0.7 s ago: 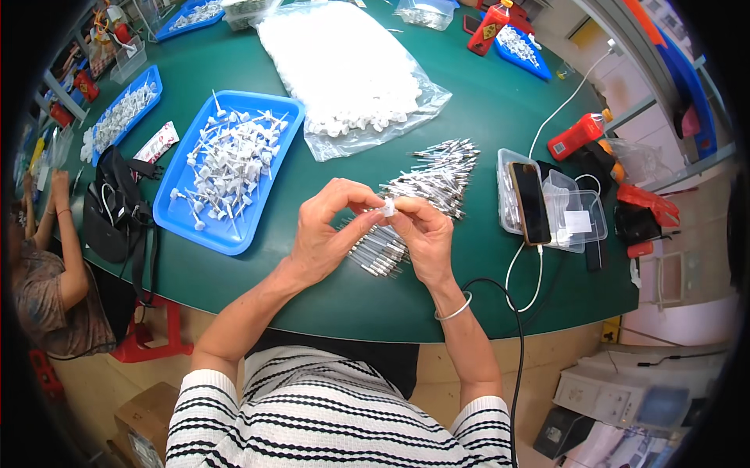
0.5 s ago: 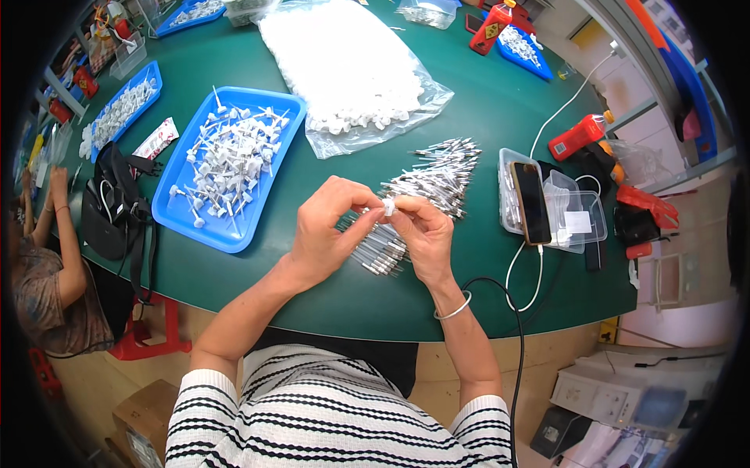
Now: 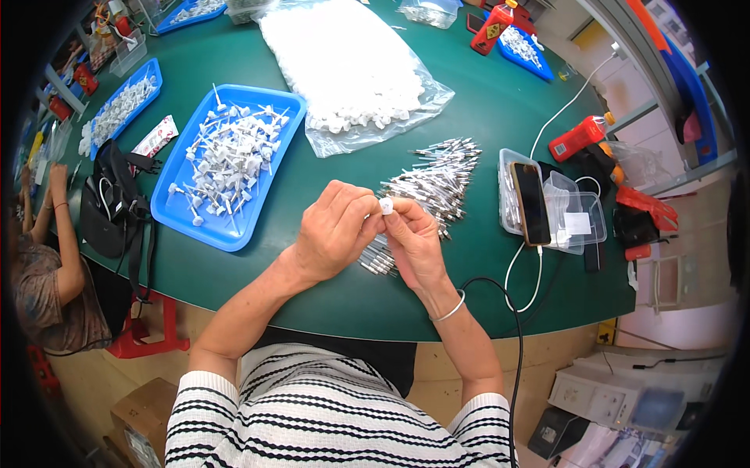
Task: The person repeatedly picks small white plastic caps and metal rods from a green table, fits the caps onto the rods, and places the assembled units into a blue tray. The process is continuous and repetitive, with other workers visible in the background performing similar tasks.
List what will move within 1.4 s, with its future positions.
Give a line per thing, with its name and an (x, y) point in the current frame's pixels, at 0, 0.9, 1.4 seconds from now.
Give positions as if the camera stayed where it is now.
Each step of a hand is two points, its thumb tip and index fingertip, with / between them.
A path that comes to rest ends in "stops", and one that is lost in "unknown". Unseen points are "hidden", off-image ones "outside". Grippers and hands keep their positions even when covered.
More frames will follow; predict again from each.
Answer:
right hand: (391, 216)/(383, 206) (398, 213)/(400, 202) (389, 217)/(393, 207)

